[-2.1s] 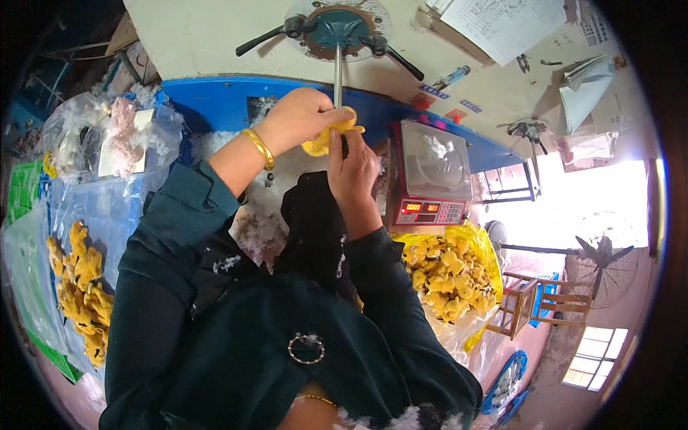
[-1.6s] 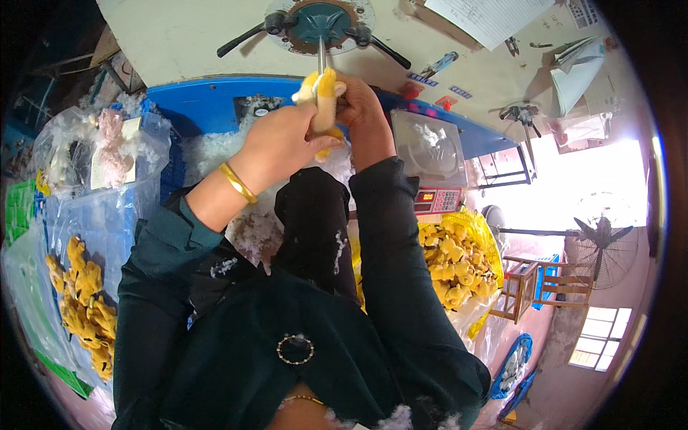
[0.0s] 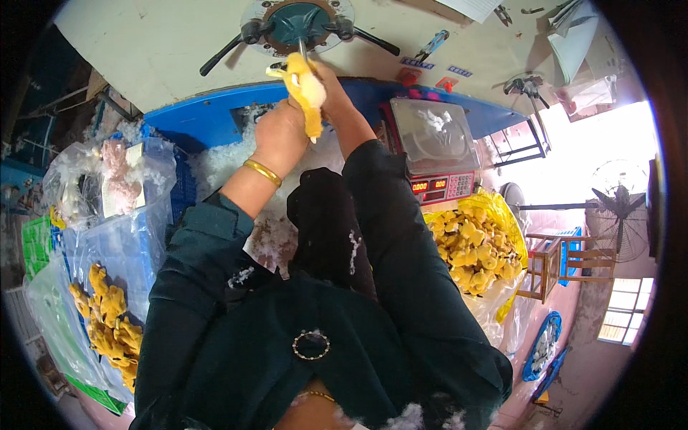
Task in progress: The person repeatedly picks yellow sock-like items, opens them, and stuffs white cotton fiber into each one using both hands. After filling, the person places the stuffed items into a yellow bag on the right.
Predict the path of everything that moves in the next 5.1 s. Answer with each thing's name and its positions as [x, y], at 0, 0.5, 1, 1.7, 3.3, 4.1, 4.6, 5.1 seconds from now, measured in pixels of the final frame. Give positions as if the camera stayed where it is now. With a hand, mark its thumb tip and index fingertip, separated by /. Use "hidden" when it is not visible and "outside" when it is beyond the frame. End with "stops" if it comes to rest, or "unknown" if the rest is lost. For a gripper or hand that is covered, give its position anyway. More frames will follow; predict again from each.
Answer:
yellow plush toy: [304, 91] [300, 89] [301, 113] [297, 105] [306, 145] [388, 134] [427, 141] [417, 154]
left hand: [300, 125]/[296, 113] [316, 110]/[318, 108] [303, 127]/[305, 123] [289, 113]/[293, 104] [308, 127]/[323, 133] [270, 173]/[290, 181] [252, 197]/[265, 204] [242, 215]/[254, 218]
right hand: [299, 71]/[290, 68] [304, 56]/[298, 62] [308, 81]/[303, 87] [318, 78]/[307, 86] [300, 101]/[290, 105] [410, 123]/[407, 126] [447, 177]/[468, 169] [427, 171]/[430, 155]

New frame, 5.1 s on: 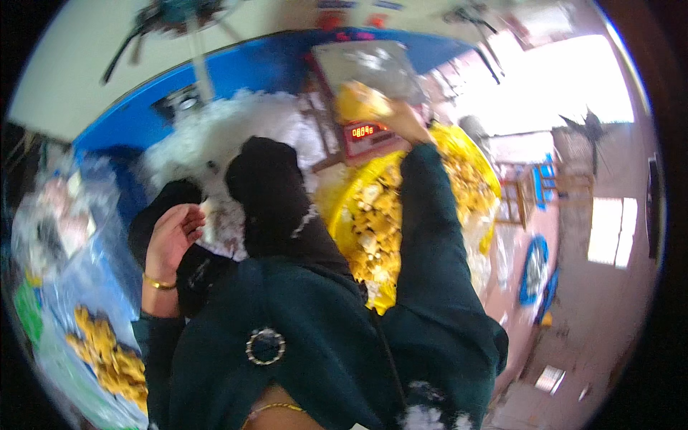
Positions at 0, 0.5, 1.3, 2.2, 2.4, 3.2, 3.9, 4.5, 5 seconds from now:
yellow plush toy: [85, 319] [79, 325] [122, 228] [216, 172] [213, 124] [227, 108] [219, 116] [222, 133] [217, 96]
left hand: [182, 210]/[195, 208] [103, 303]/[96, 309] [128, 206]/[137, 188] [223, 176]/[223, 164] [218, 135]/[217, 124] [202, 106]/[202, 92] [227, 76]/[215, 96] [228, 78]/[219, 88] [231, 79]/[209, 89]
right hand: [375, 119]/[376, 102] [423, 161]/[426, 157] [174, 229]/[157, 214] [250, 146]/[250, 134] [253, 117]/[258, 105] [259, 96]/[274, 92] [229, 135]/[246, 116] [226, 114]/[248, 109] [247, 76]/[245, 62]

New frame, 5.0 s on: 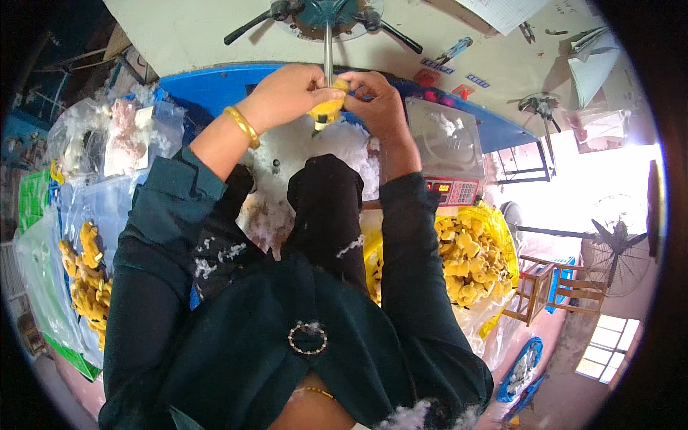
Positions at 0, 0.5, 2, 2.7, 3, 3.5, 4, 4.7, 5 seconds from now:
yellow plush toy: [328, 104] [321, 115] [328, 102] [325, 97] [321, 79] [318, 89] [314, 83] [325, 91] [320, 120]
left hand: [339, 95]/[315, 95] [340, 94]/[313, 112] [326, 110]/[323, 126] [325, 134]/[323, 112] [333, 99]/[337, 98] [324, 96]/[320, 100] [308, 85]/[309, 80] [330, 80]/[339, 86] [333, 99]/[340, 100]
right hand: [349, 98]/[351, 85] [322, 114]/[336, 121] [335, 76]/[318, 77] [331, 72]/[319, 70] [331, 43]/[320, 43] [340, 50]/[323, 53] [345, 61]/[328, 61] [316, 58]/[308, 60] [333, 66]/[315, 70]

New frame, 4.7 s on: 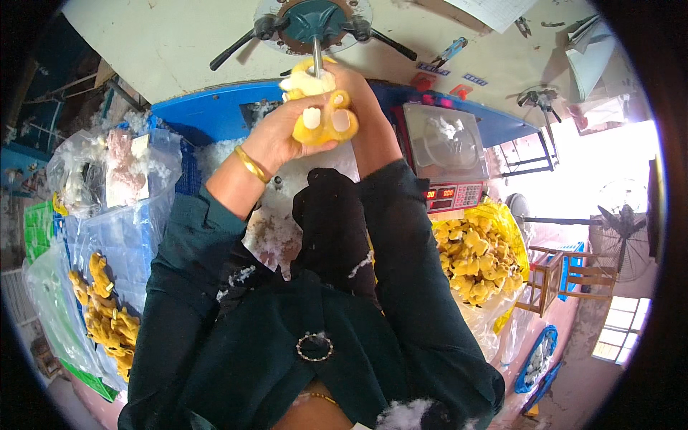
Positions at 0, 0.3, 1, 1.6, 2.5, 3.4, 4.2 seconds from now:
yellow plush toy: [319, 105] [317, 136] [327, 140] [317, 134] [438, 154] [329, 159] [373, 67]
left hand: [322, 99]/[333, 103] [328, 120]/[335, 119] [334, 135]/[337, 122] [323, 125]/[334, 126] [279, 203]/[289, 207] [304, 210]/[300, 174] [336, 135]/[311, 112]
right hand: [306, 75]/[299, 77] [324, 81]/[307, 88] [327, 84]/[304, 92] [306, 107]/[295, 106] [449, 185]/[450, 193] [348, 181]/[343, 180] [361, 102]/[346, 110]

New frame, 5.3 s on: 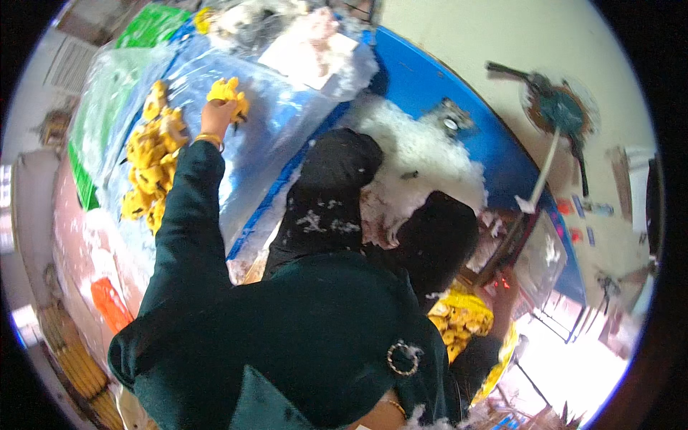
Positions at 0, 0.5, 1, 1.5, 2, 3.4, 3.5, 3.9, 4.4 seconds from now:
yellow plush toy: [227, 100] [447, 194] [496, 238] [539, 213] [541, 194] [534, 199] [532, 207] [526, 193] [517, 200]
left hand: [238, 100]/[236, 103] [412, 165]/[416, 157] [468, 230]/[474, 221] [514, 178]/[526, 178] [538, 166]/[522, 153] [531, 190]/[512, 179] [534, 191]/[510, 181] [523, 204]/[505, 184] [496, 207]/[490, 187]
right hand: [498, 278]/[501, 271] [432, 207]/[438, 190] [485, 235]/[494, 227] [526, 215]/[533, 220] [507, 188]/[518, 196] [514, 205]/[527, 212] [500, 199]/[510, 213] [548, 170]/[535, 169] [538, 186]/[523, 186]

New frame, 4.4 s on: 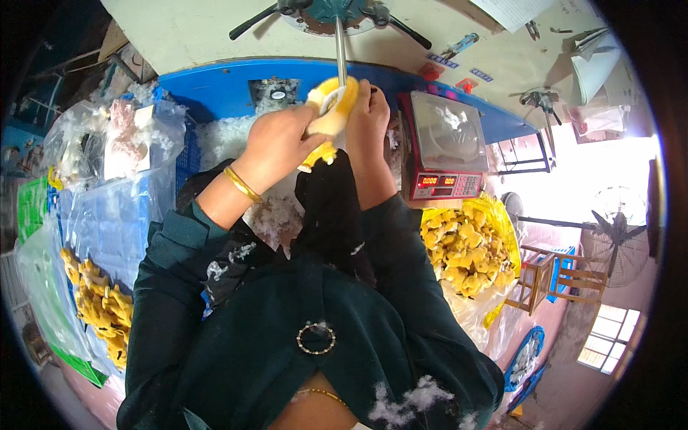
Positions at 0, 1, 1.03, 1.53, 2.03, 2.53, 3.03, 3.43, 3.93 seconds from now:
yellow plush toy: [329, 118] [332, 99] [333, 99] [326, 77] [335, 68] [333, 65] [333, 79] [335, 82] [342, 100]
left hand: [328, 139]/[308, 127] [345, 114]/[337, 124] [345, 118]/[336, 124] [323, 111]/[322, 103] [359, 95]/[360, 91] [342, 78]/[341, 80] [324, 82]/[325, 74] [322, 90]/[327, 79] [355, 95]/[357, 97]
right hand: [363, 82]/[352, 94] [341, 68]/[327, 72] [341, 70]/[327, 72] [333, 54]/[324, 51] [339, 36]/[341, 43] [345, 35]/[338, 39] [357, 55]/[346, 53] [352, 53]/[342, 51] [325, 80]/[314, 78]

